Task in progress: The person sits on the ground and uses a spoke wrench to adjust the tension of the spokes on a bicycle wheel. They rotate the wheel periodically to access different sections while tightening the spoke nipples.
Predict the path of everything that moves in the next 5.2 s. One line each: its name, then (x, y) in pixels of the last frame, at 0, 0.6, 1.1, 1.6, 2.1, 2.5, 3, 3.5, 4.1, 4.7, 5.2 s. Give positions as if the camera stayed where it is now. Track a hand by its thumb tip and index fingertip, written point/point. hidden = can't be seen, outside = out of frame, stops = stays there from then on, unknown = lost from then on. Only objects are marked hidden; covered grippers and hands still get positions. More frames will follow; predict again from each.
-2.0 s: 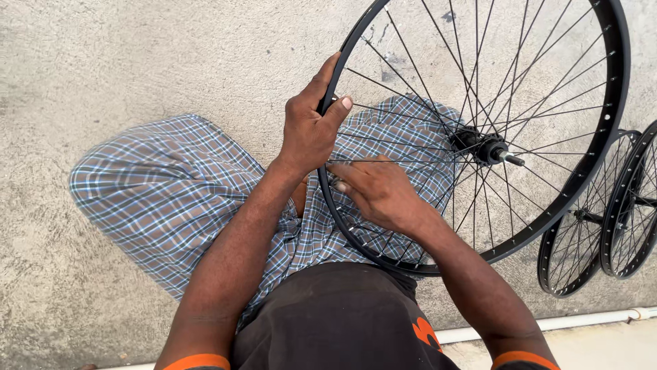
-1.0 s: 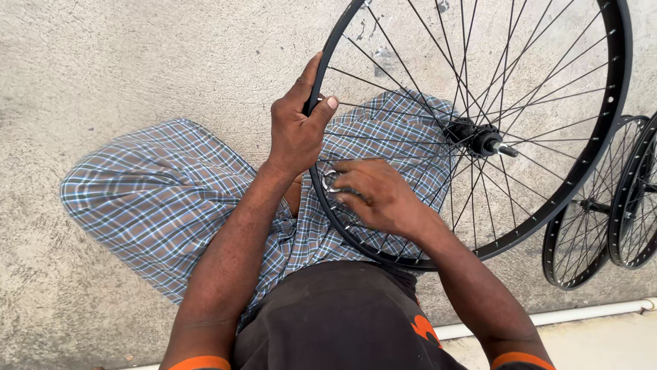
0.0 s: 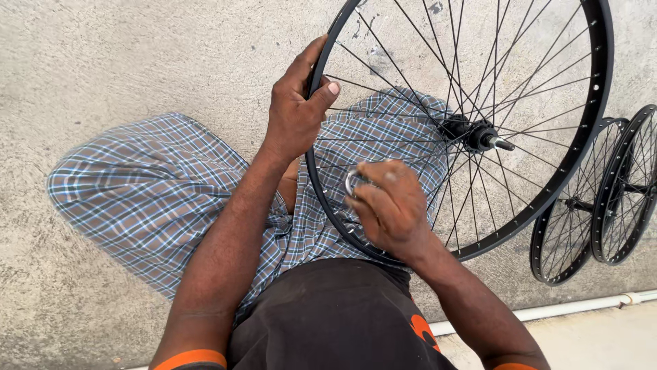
round silver spoke wrench: (356, 183) (346, 188) (341, 189) (345, 190) (342, 191) (343, 189) (339, 189) (331, 179) (334, 180) (326, 185) (353, 155)
left hand: (339, 84)/(321, 38) (346, 93)/(330, 45) (344, 98)/(332, 50) (344, 99)/(332, 54) (347, 102)/(334, 54) (346, 99)/(332, 54) (340, 73)/(329, 31) (335, 90)/(323, 55) (337, 90)/(324, 53) (329, 92)/(318, 56) (330, 93)/(318, 58)
right hand: (348, 195)/(360, 191) (346, 185)/(335, 173) (352, 193)/(340, 172) (340, 196)/(345, 178) (347, 190)/(344, 179) (350, 189)/(342, 167) (337, 191)/(334, 183) (333, 180)/(332, 174) (332, 190)/(340, 180) (335, 188)/(332, 173) (347, 168)/(355, 164)

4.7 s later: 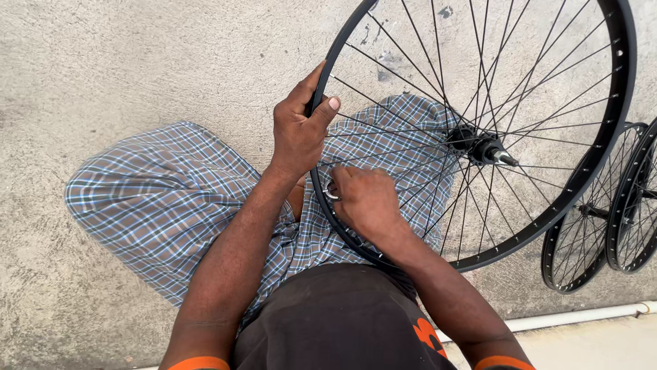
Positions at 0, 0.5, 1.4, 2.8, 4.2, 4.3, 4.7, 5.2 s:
round silver spoke wrench: (334, 191) (361, 164) (347, 190) (343, 192) (360, 181) (353, 170) (351, 174) (335, 180)
left hand: (338, 100)/(327, 65) (338, 102)/(326, 67) (350, 102)/(338, 62) (346, 102)/(333, 64) (353, 105)/(339, 65) (346, 106)/(333, 67) (339, 90)/(331, 84) (337, 92)/(322, 59)
right hand: (342, 194)/(340, 180) (355, 177)/(362, 173) (356, 192)/(347, 170) (344, 209)/(343, 178) (352, 187)/(356, 178) (352, 178)/(359, 168) (350, 183)/(348, 170) (338, 182)/(326, 165)

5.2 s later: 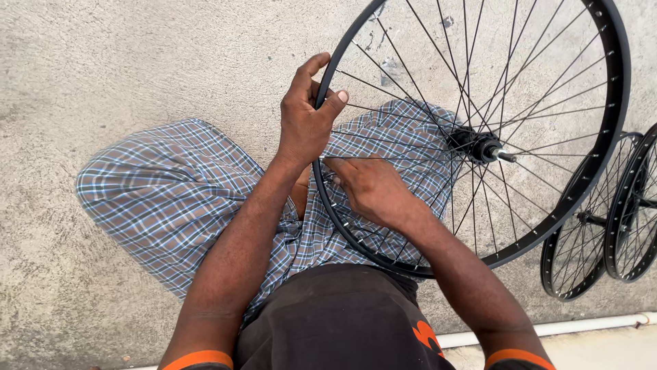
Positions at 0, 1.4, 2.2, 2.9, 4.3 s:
round silver spoke wrench: (338, 180) (341, 184) (334, 187) (344, 193) (355, 192)
left hand: (342, 93)/(329, 61) (346, 98)/(337, 67) (344, 103)/(334, 70) (351, 98)/(334, 53) (363, 109)/(352, 65)
right hand: (341, 181)/(330, 165) (346, 199)/(345, 187) (341, 194)/(337, 180) (347, 209)/(345, 183) (363, 198)/(354, 175)

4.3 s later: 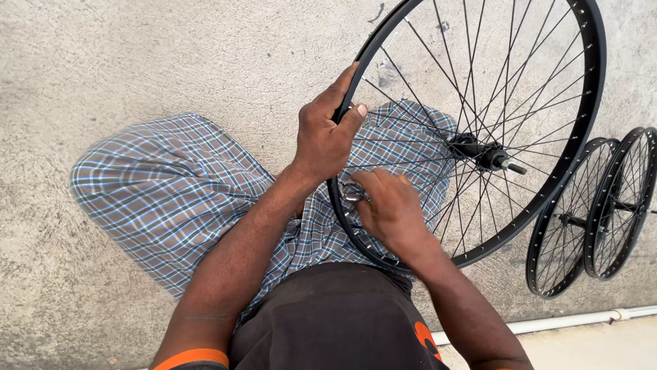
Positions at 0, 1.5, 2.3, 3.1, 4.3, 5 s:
round silver spoke wrench: (354, 191) (364, 178) (342, 189) (335, 192) (341, 187) (366, 171)
left hand: (364, 109)/(354, 64) (349, 97)/(336, 57) (351, 102)/(341, 61) (346, 102)/(335, 62) (349, 102)/(336, 62) (352, 97)/(341, 53)
right hand: (361, 197)/(354, 174) (367, 191)/(367, 180) (347, 204)/(341, 177) (336, 205)/(333, 180) (339, 203)/(342, 185) (369, 185)/(370, 179)

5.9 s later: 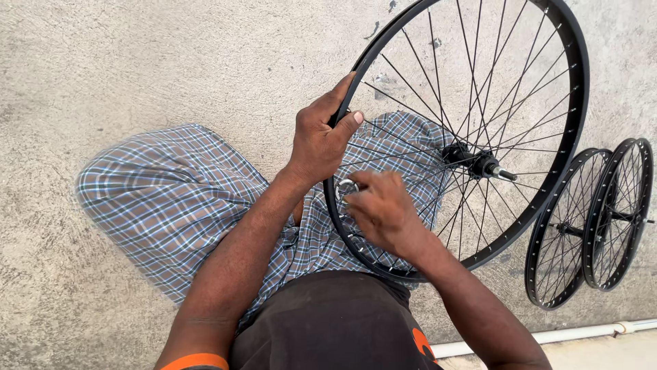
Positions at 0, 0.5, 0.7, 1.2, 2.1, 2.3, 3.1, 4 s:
round silver spoke wrench: (347, 190) (351, 197) (345, 189) (351, 183) (339, 192) (334, 193) (334, 195) (349, 198)
left hand: (360, 115)/(350, 73) (357, 117)/(347, 75) (355, 114)/(345, 76) (349, 115)/(335, 75) (353, 115)/(345, 76) (346, 113)/(338, 74) (348, 110)/(338, 65) (354, 116)/(345, 75)
right hand: (353, 207)/(355, 199) (343, 207)/(345, 193) (342, 212)/(347, 202) (347, 202)/(353, 190) (343, 185)/(335, 179) (339, 209)/(332, 183) (335, 211)/(336, 199) (348, 200)/(344, 192)

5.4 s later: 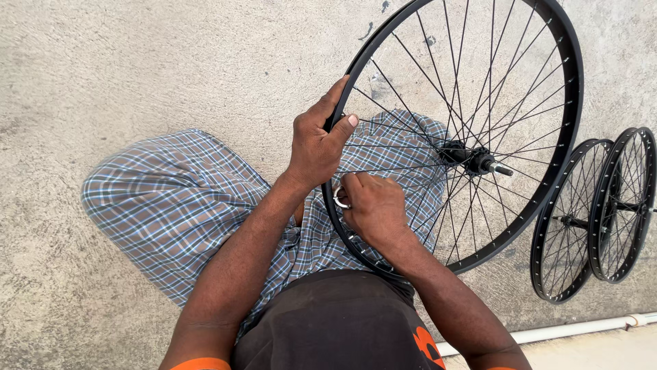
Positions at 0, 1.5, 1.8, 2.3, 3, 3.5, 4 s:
round silver spoke wrench: (343, 197) (337, 184) (335, 189) (337, 195) (332, 197) (357, 182) (342, 194)
left hand: (355, 118)/(345, 78) (344, 108)/(328, 63) (345, 104)/(336, 68) (343, 106)/(334, 77) (340, 111)/(326, 75) (347, 111)/(334, 69) (351, 109)/(338, 70)
right hand: (348, 196)/(351, 189) (338, 184)/(337, 177) (332, 196)/(342, 186) (341, 195)/(336, 173) (339, 199)/(338, 191) (360, 198)/(364, 190) (340, 200)/(344, 188)

